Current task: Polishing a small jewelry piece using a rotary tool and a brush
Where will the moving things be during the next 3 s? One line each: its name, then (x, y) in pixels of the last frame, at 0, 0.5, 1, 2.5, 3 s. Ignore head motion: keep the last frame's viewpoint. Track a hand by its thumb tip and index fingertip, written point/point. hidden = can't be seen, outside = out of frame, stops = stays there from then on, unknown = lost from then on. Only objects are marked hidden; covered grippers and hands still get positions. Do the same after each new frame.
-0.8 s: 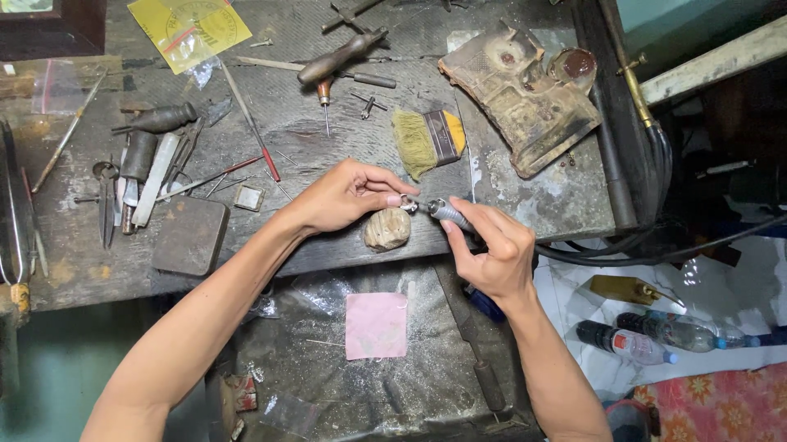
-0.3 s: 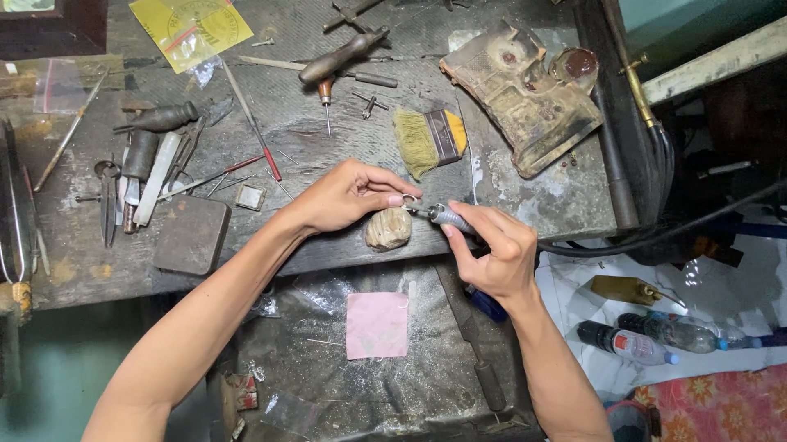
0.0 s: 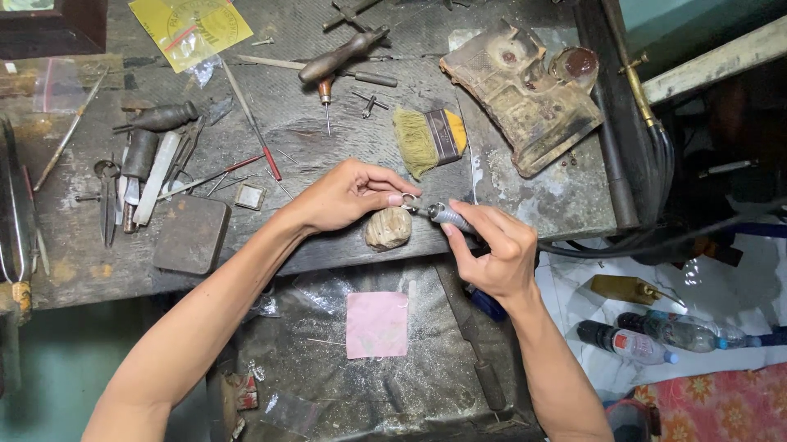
left hand: (402, 201)/(419, 188) (403, 200)/(420, 187) (402, 200)/(418, 189) (397, 201)/(402, 191) (397, 201)/(403, 192)

